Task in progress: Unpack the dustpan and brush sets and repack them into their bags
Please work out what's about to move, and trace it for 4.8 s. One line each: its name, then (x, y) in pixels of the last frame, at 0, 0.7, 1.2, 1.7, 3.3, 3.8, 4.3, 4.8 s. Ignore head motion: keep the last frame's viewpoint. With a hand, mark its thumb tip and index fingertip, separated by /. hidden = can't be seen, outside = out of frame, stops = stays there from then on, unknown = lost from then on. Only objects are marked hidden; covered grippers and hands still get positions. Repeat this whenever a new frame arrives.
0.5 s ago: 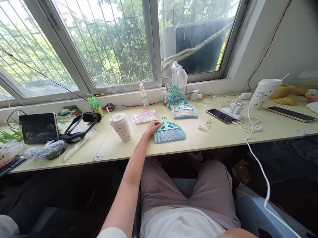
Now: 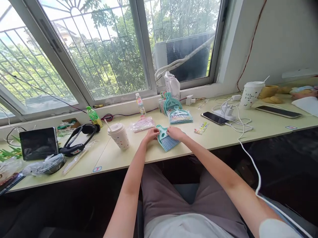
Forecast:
teal dustpan: (167, 139) (171, 137) (171, 135) (169, 133) (166, 138) (166, 138) stops
small teal brush with blue bristles: (167, 139) (170, 139) (173, 133) (179, 125) (190, 134) stops
left hand: (162, 134)/(161, 134) (164, 135)/(160, 134) (163, 129)/(160, 133) (159, 132)/(159, 132) (154, 128)/(156, 133) (154, 128)/(156, 134) (158, 132)/(153, 136) (158, 134)/(152, 137)
right hand: (167, 132)/(167, 133) (165, 135)/(168, 134) (168, 131)/(171, 130) (171, 119)/(172, 119) unknown

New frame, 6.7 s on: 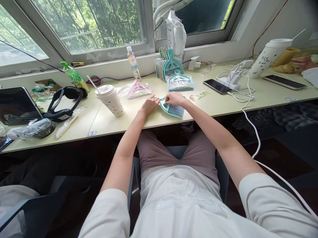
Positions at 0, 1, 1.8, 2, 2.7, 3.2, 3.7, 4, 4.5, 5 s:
teal dustpan: (172, 108) (164, 104) (157, 97) (157, 97) (151, 93) (149, 90) (153, 89) (155, 91) (156, 91) (166, 88)
small teal brush with blue bristles: (173, 109) (165, 106) (159, 98) (159, 99) (153, 94) (150, 92) (154, 91) (156, 92) (157, 92) (167, 89)
colorful paper label: (200, 96) (200, 96) (183, 107) (175, 111) (180, 62) (155, 94) (158, 93) (161, 93) (162, 92) (171, 89)
clear plastic bag: (134, 91) (134, 91) (134, 91) (134, 91) (134, 91) (134, 91) (134, 91) (134, 91) (134, 91) (143, 86)
left hand: (156, 102)/(159, 102) (160, 101)/(162, 96) (154, 100)/(146, 86) (153, 100)/(145, 86) (150, 96)/(140, 85) (150, 97)/(142, 84) (152, 98)/(147, 85) (144, 88)/(146, 87) (127, 91)/(130, 90) (135, 95)/(139, 94)
right hand: (164, 104)/(166, 104) (163, 95)/(162, 96) (180, 112)/(178, 106) (173, 117)/(169, 113) (176, 71)/(174, 66) (152, 98)/(150, 92) (157, 96)/(159, 93) (159, 96)/(160, 93) (161, 96)/(163, 93) (168, 94)/(172, 91)

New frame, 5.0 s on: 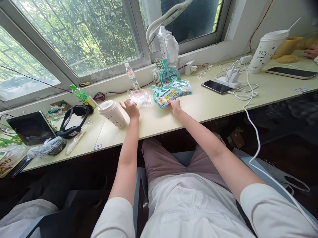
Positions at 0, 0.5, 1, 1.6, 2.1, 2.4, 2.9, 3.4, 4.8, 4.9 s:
teal dustpan: (164, 95) (160, 100) (159, 101) (154, 101) (152, 99) (157, 94) (154, 96) (158, 93) (156, 99) (157, 98)
small teal brush with blue bristles: (165, 96) (161, 100) (160, 101) (156, 102) (154, 99) (158, 96) (155, 98) (159, 95) (157, 100) (158, 99)
colorful paper label: (167, 97) (164, 101) (162, 101) (158, 101) (158, 100) (162, 97) (158, 99) (162, 96) (157, 101) (158, 100)
clear plastic bag: (140, 99) (138, 100) (137, 101) (135, 96) (136, 92) (138, 90) (142, 88) (146, 89) stops
left hand: (135, 106)/(139, 104) (145, 107)/(146, 105) (142, 108)/(144, 104) (138, 102)/(141, 97) (136, 96)/(138, 94) (145, 99)/(150, 99) (148, 101)/(151, 99) (154, 100)/(157, 98) (152, 103)/(153, 102) (151, 103)/(153, 102)
right hand: (167, 100)/(170, 97) (165, 103)/(168, 99) (164, 104)/(165, 100) (160, 104)/(161, 100) (159, 103)/(161, 98) (161, 100)/(164, 96) (159, 102)/(162, 98) (161, 99)/(165, 97) (158, 104)/(161, 98) (159, 104)/(161, 98)

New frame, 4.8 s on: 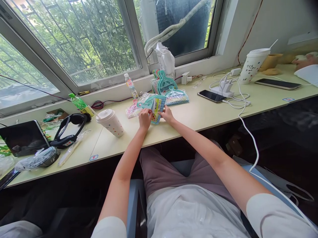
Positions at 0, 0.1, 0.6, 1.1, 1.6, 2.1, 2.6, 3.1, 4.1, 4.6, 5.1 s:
teal dustpan: (155, 108) (155, 107) (155, 108) (155, 108) (151, 112) (151, 111) (153, 109) (155, 106) (160, 101) stops
small teal brush with blue bristles: (156, 108) (156, 108) (156, 108) (157, 109) (157, 113) (158, 113) (155, 109) (157, 107) (161, 102) stops
colorful paper label: (156, 110) (157, 109) (158, 109) (158, 108) (156, 111) (158, 110) (158, 109) (160, 107) (163, 103) stops
clear plastic bag: (145, 103) (145, 103) (145, 104) (144, 107) (141, 114) (141, 114) (143, 108) (150, 105) (159, 100) stops
left hand: (151, 112)/(152, 111) (150, 112)/(152, 111) (148, 115)/(151, 116) (154, 112)/(156, 107) (155, 111)/(157, 102) (158, 112)/(160, 103) (155, 109)/(150, 103) (156, 109)/(158, 105) (150, 102)/(150, 101) (157, 105)/(158, 101) (158, 105)/(158, 101)
right hand: (157, 113)/(159, 107) (157, 113)/(160, 107) (159, 112)/(160, 107) (158, 114)/(158, 109) (157, 115)/(156, 109) (157, 114)/(156, 109) (158, 112)/(158, 107) (159, 110)/(160, 105) (163, 106)/(168, 103) stops

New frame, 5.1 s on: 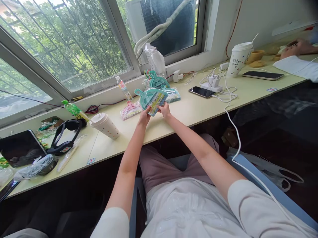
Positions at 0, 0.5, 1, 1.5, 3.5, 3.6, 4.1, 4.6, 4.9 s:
teal dustpan: (153, 100) (153, 99) (151, 108) (157, 110) (148, 103) (148, 103) (151, 105) (150, 108) (148, 109)
small teal brush with blue bristles: (154, 101) (154, 100) (151, 108) (157, 110) (148, 104) (148, 104) (151, 107) (150, 109) (149, 110)
colorful paper label: (157, 103) (156, 103) (153, 109) (156, 111) (149, 107) (149, 107) (151, 109) (150, 111) (149, 112)
clear plastic bag: (153, 100) (153, 100) (151, 109) (157, 111) (148, 104) (148, 104) (151, 106) (150, 108) (149, 110)
left hand: (150, 105)/(150, 101) (153, 107)/(150, 104) (146, 113)/(147, 110) (149, 112)/(154, 111) (143, 109)/(134, 103) (142, 110)/(135, 104) (129, 115)/(125, 112) (129, 114)/(130, 113) (129, 113)/(130, 113)
right hand: (155, 105)/(160, 102) (158, 105)/(159, 103) (171, 110)/(166, 100) (170, 107)/(164, 105) (158, 107)/(157, 103) (159, 107)/(158, 103) (159, 106)/(160, 101) (159, 107)/(159, 102) (157, 108)/(158, 103)

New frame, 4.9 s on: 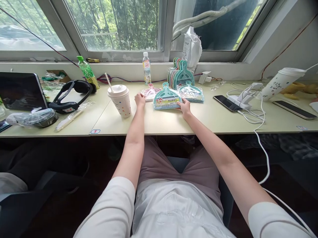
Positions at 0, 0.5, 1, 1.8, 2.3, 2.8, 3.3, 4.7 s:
teal dustpan: (167, 99) (154, 92) (154, 92) (152, 92) (156, 91) (153, 90) stops
small teal brush with blue bristles: (167, 100) (154, 93) (154, 94) (152, 94) (156, 91) (153, 91) stops
colorful paper label: (167, 102) (154, 95) (154, 95) (153, 96) (157, 93) (154, 93) stops
clear plastic bag: (167, 100) (154, 93) (154, 93) (152, 93) (156, 91) (153, 91) stops
bagged teal dustpan and brush set: (191, 93) (191, 93) (191, 93) (191, 93) (191, 93) (191, 93) (189, 92) (183, 97)
left hand: (144, 96)/(145, 96) (139, 99)/(135, 93) (146, 95)/(139, 90) (142, 98)/(139, 94) (151, 97)/(151, 91) (153, 100)/(155, 96) (153, 100)/(154, 95) (173, 98)/(167, 95)
right hand: (177, 101)/(178, 97) (165, 97)/(166, 93) (164, 96)/(165, 94) (157, 99)/(153, 98) (161, 99)/(159, 98) (195, 95)/(195, 86) (199, 96)/(202, 97) (203, 88)/(198, 86)

